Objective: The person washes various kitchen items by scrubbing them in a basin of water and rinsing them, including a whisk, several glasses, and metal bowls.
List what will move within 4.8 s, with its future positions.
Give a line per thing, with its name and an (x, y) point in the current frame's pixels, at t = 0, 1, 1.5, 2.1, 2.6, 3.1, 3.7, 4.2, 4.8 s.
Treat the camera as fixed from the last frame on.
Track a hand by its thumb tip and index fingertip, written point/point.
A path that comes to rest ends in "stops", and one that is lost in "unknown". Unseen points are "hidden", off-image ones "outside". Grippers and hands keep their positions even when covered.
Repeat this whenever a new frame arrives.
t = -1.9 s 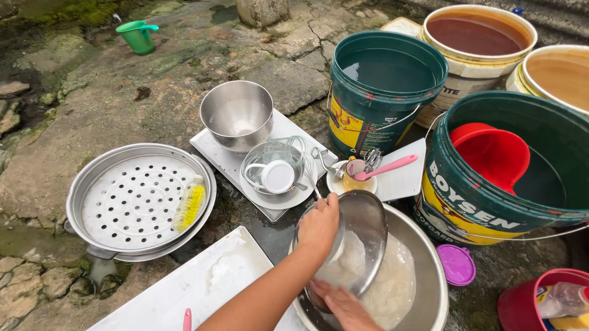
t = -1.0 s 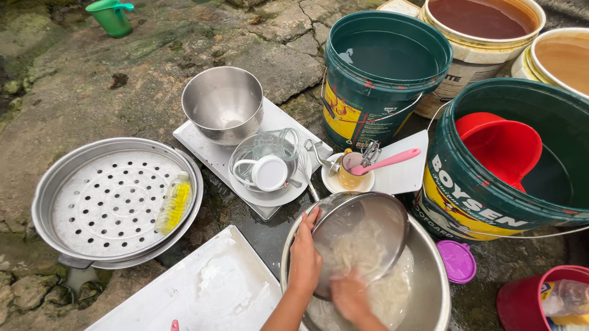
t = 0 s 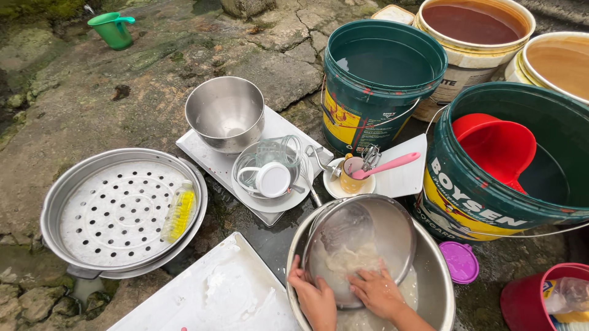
stainless steel mixing bowl: (360, 250) (359, 261) (362, 262) (366, 265) (363, 257) (366, 260) (371, 260) (374, 264) (372, 260)
left hand: (315, 276)/(298, 261) (307, 271)/(307, 237) (313, 271)/(314, 236) (317, 272)/(321, 234) (327, 263)/(340, 231) (329, 262)/(346, 229) (339, 263)/(357, 230) (340, 264)/(357, 230) (355, 228)/(335, 204)
right hand: (352, 290)/(345, 279) (347, 282)/(334, 253) (331, 285)/(323, 259) (363, 289)/(342, 266) (335, 299)/(324, 288) (336, 300)/(332, 296) (355, 297)/(353, 296) (379, 262)/(374, 247) (333, 293)/(336, 277)

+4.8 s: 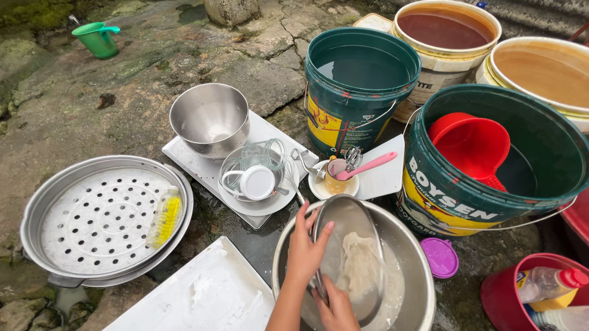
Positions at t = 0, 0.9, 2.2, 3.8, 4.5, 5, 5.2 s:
left hand: (328, 228)/(309, 205) (311, 254)/(329, 211) (319, 226)/(313, 206) (315, 239)/(325, 203) (303, 241)/(308, 204) stops
right hand: (314, 293)/(317, 277) (357, 290)/(350, 265) (307, 308)/(309, 288) (367, 244)/(349, 233) (316, 265)/(323, 239) (320, 261)/(336, 238) (314, 285)/(313, 268)

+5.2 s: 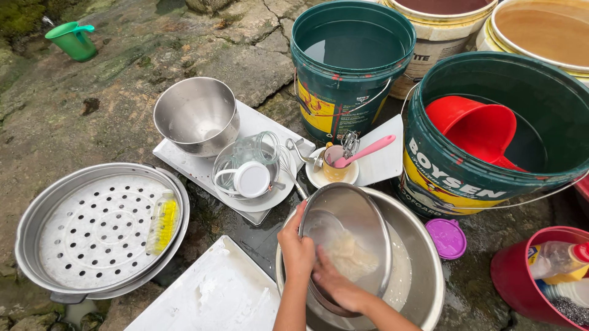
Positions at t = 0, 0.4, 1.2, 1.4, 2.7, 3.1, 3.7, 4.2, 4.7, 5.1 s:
stainless steel mixing bowl: (345, 247) (345, 250) (347, 250) (345, 251) (350, 250) (351, 249) (351, 248) (351, 247) (343, 207) (362, 210)
left hand: (301, 242)/(304, 201) (299, 242)/(302, 202) (302, 243)/(304, 204) (301, 243)/(302, 205) (303, 242)/(306, 202) (307, 244)/(311, 204) (312, 241)/(315, 201) (324, 244)/(336, 201) (343, 244)/(369, 217) (369, 272)/(393, 260)
right hand: (318, 279)/(316, 261) (321, 282)/(314, 264) (326, 274)/(327, 251) (328, 274)/(329, 253) (353, 266)/(352, 254) (327, 274)/(320, 266) (321, 246)/(314, 243) (347, 249)/(345, 245) (388, 256)/(389, 253) (366, 218)/(347, 220)

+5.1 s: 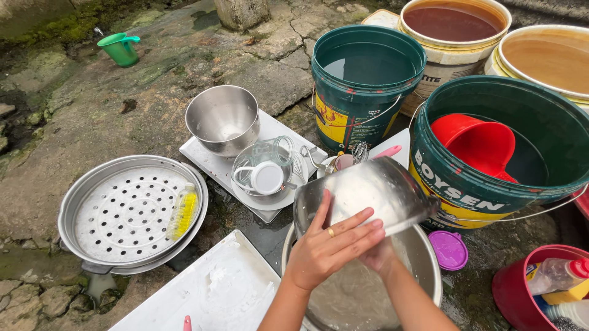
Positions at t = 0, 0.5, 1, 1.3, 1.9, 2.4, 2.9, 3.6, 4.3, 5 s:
stainless steel mixing bowl: (364, 202) (338, 230) (335, 232) (342, 230) (340, 223) (335, 221) (347, 230) (318, 225) (344, 230) (316, 207)
left hand: (361, 241)/(380, 230) (297, 231)/(291, 191) (312, 208)/(308, 192) (325, 199)/(321, 189) (306, 214)/(308, 202) (309, 209)/(309, 196) (319, 207)/(322, 203) (271, 210)/(282, 208) (309, 213)/(318, 211) (264, 202)/(284, 195)
right hand: (370, 217)/(352, 218) (368, 242)/(364, 237) (391, 249)/(387, 249) (362, 205)/(356, 194) (380, 214)/(370, 224) (381, 218)/(372, 208) (374, 203)/(375, 183) (383, 255)/(373, 255) (379, 180)/(364, 187) (384, 219)/(371, 216)

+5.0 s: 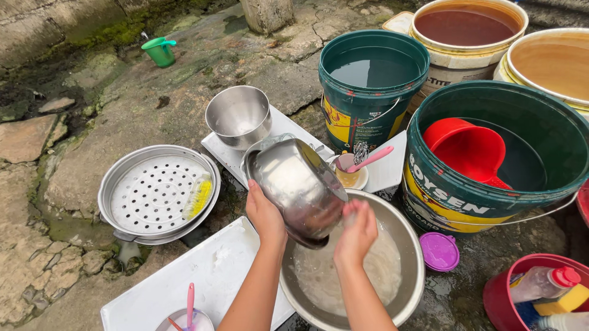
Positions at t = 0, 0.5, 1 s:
stainless steel mixing bowl: (296, 191) (309, 189) (307, 196)
right hand: (364, 208)/(354, 205) (344, 197)/(347, 172) (352, 181)/(344, 165)

